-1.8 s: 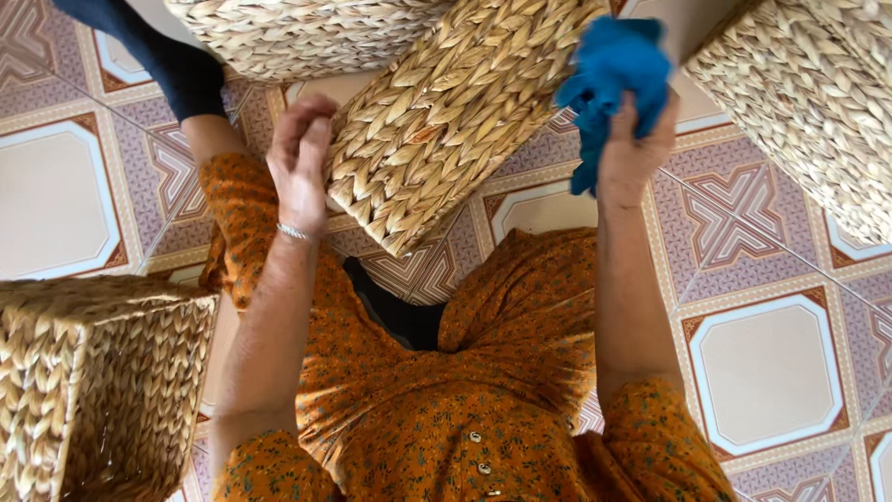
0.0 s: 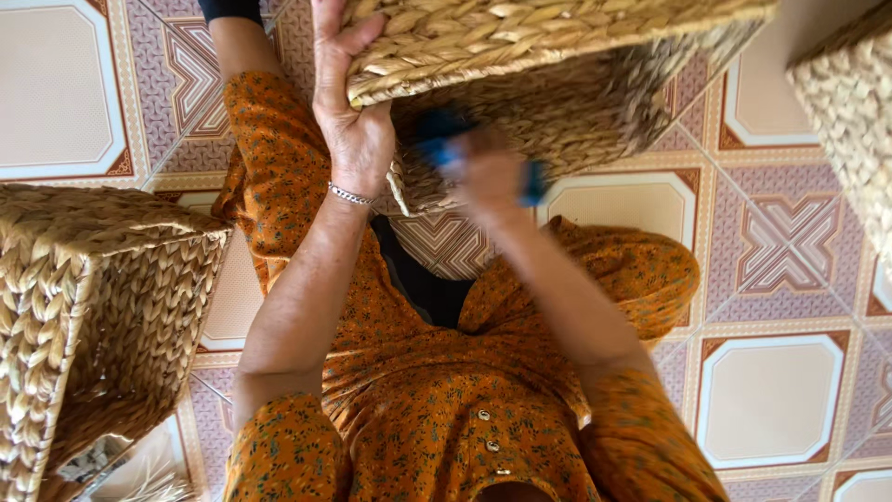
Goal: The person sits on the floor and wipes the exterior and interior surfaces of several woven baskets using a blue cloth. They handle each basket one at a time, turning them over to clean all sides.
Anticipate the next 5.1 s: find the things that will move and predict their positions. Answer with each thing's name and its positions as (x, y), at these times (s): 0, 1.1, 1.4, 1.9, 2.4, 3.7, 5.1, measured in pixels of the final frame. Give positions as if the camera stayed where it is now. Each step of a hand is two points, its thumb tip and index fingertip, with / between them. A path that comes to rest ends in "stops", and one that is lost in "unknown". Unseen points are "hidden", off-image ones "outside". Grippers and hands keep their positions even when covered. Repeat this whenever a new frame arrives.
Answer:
small rectangular woven basket: (544, 77) (530, 112) (546, 117) (542, 143) (522, 133) (525, 133) (530, 135)
blue cloth: (457, 146) (492, 183) (612, 130) (556, 120) (558, 109) (431, 182) (537, 108)
left hand: (393, 65)/(379, 33) (394, 108)/(373, 66) (420, 137)/(416, 82) (412, 136)/(406, 104) (385, 100)/(389, 101) stops
right hand: (457, 193)/(463, 170) (502, 192)/(517, 183) (624, 133)/(651, 122) (552, 161)/(555, 122) (566, 117)/(572, 91) (459, 202)/(437, 187) (546, 127)/(558, 81)

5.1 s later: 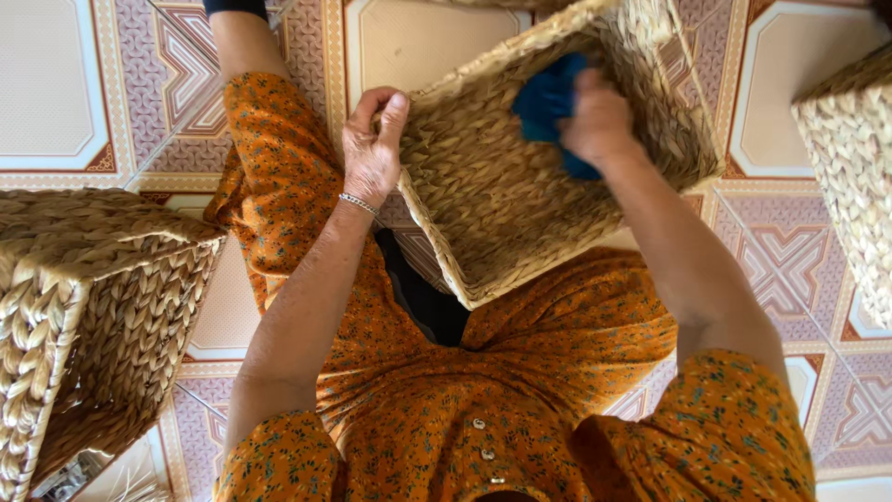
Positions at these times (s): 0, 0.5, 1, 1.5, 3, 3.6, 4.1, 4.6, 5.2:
small rectangular woven basket: (551, 139) (551, 130) (545, 131) (547, 135) (528, 139) (543, 150) (533, 151) (542, 134) (537, 142)
blue cloth: (553, 105) (492, 195) (493, 124) (475, 81) (707, 111) (705, 38) (724, 188) (708, 67) (368, 168)
left hand: (402, 93)/(401, 95) (399, 94)/(398, 98) (369, 87)/(393, 85) (355, 90)/(346, 59) (435, 199)/(378, 166) (435, 203)/(381, 162) (426, 172)/(383, 152) (415, 157)/(375, 142) (319, 84)/(385, 68)
right hand: (562, 127)/(579, 77) (516, 188)/(494, 170) (502, 162)/(500, 133) (479, 123)/(494, 92) (728, 128)/(760, 84) (714, 55)/(737, 11) (727, 198)/(747, 166) (707, 99)/(733, 60) (396, 211)/(373, 163)

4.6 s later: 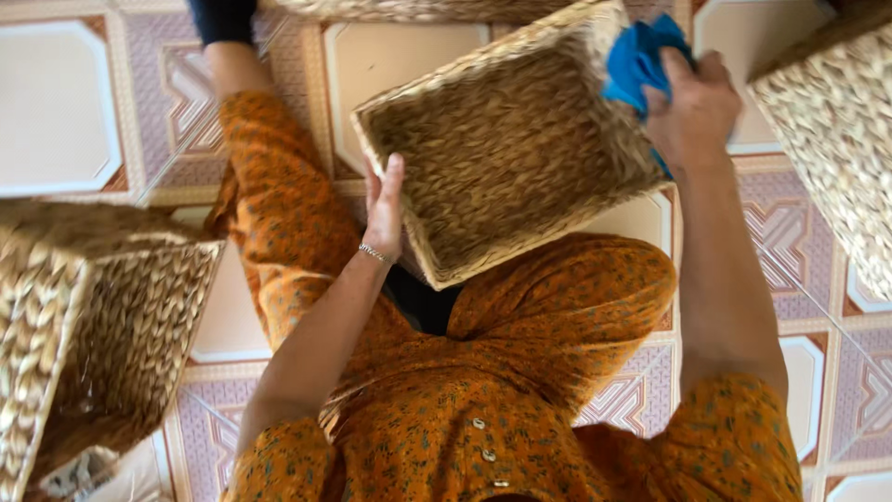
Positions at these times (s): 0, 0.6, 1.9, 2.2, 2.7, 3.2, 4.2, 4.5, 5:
small rectangular woven basket: (509, 139) (503, 144) (507, 148) (508, 148) (508, 157) (510, 144) (494, 142) (502, 138) (513, 119)
blue cloth: (641, 67) (348, 165) (548, 219) (556, 203) (566, 208) (711, 184) (602, 23) (595, 16) (509, 60)
left hand: (395, 163)/(363, 158) (309, 104)/(368, 93) (374, 123)/(370, 81) (374, 116)/(370, 84) (396, 145)/(361, 102) (467, 261)/(448, 259) (371, 134)/(361, 176) (361, 127)/(354, 171) (351, 114)/(339, 164)
right hand: (646, 95)/(661, 59) (375, 205)/(352, 160) (583, 238)/(567, 209) (557, 232)/(574, 200) (576, 231)/(591, 201) (730, 197)/(764, 170) (618, 56)/(637, 27) (587, 68)/(624, 15) (544, 87)/(554, 53)

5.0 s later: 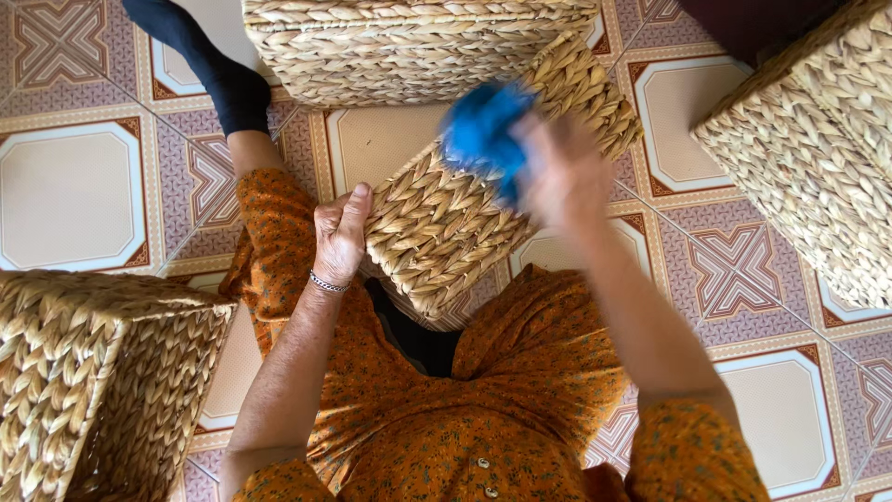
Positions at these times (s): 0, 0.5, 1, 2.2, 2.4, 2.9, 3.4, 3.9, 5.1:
small rectangular woven basket: (499, 179) (508, 157) (488, 174) (487, 156) (493, 151) (477, 162) (472, 156) (478, 147) (490, 206)
blue cloth: (491, 132) (392, 218) (590, 59) (364, 261) (392, 213) (518, 131) (551, 98) (393, 261) (640, 93)
left hand: (361, 186)/(351, 229) (348, 189)/(349, 226) (355, 190)/(348, 233) (344, 180)/(351, 214) (351, 179)/(357, 213) (339, 176)/(333, 221) (335, 169)/(325, 213) (327, 176)/(323, 216) (373, 257)/(375, 253)
right hand: (522, 151)/(526, 124) (445, 262)/(440, 235) (599, 75)/(617, 40) (394, 282)/(378, 259) (446, 228)/(427, 212) (530, 171)/(546, 137) (570, 111)/(584, 80) (437, 272)/(426, 256) (637, 105)/(641, 97)

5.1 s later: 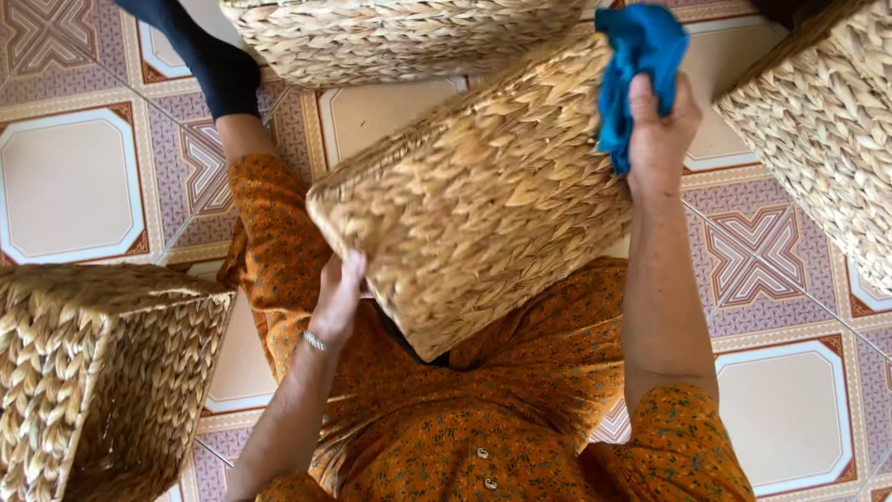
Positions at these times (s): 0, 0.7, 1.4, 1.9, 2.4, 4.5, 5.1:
small rectangular woven basket: (481, 195) (481, 183) (482, 189) (491, 181) (491, 180) (480, 176) (491, 168)
blue cloth: (638, 70) (501, 139) (567, 98) (404, 211) (440, 215) (451, 106) (374, 174)
left hand: (363, 250)/(369, 245) (373, 213)/(361, 205) (389, 223)/(370, 218) (390, 230)/(385, 213) (388, 227)/(375, 214) (412, 236)/(371, 213) (405, 241)/(378, 213)
right hand: (635, 83)/(640, 74) (476, 165)/(486, 122) (566, 127)/(576, 87) (427, 221)/(408, 201) (460, 229)/(455, 209) (481, 113)/(469, 108) (412, 178)/(392, 167)

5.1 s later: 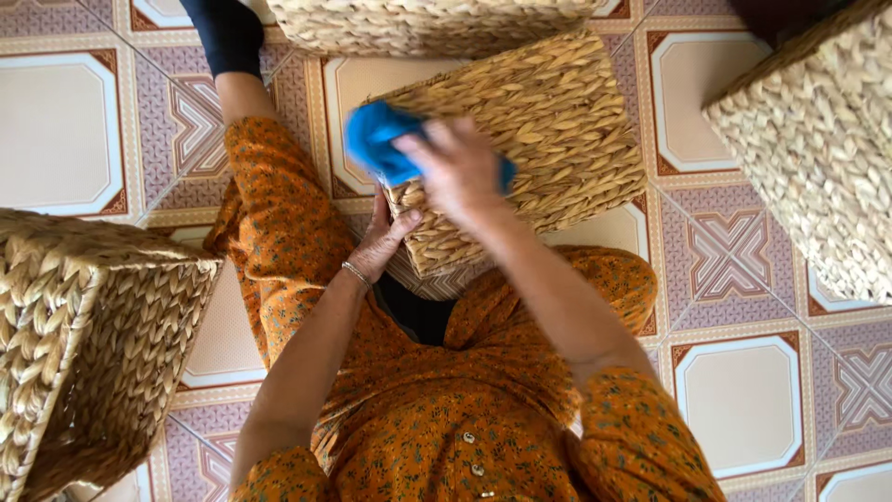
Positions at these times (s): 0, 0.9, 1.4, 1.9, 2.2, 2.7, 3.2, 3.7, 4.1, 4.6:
small rectangular woven basket: (509, 151) (501, 154) (507, 147) (495, 153) (512, 152) (510, 148) (501, 141) (530, 158) (667, 157) (851, 356)
blue cloth: (390, 142) (520, 177) (452, 223) (641, 145) (498, 200) (634, 149) (425, 220) (660, 118) (842, 226) outside
left hand: (416, 218)/(379, 184) (417, 209)/(381, 180) (410, 201)/(381, 181) (421, 203)/(379, 181) (413, 206)/(379, 183) (415, 202)/(383, 178) (368, 202)/(405, 197) (448, 235)/(411, 187) (545, 227)/(500, 138) (800, 314)/(782, 257)
right hand: (429, 151)/(412, 138) (547, 201)/(546, 191) (480, 259)/(473, 241) (641, 181)/(662, 151) (504, 249)/(509, 216) (625, 194)/(634, 172) (446, 250)/(429, 233) (657, 155)/(690, 119) (818, 267)/(879, 255) outside

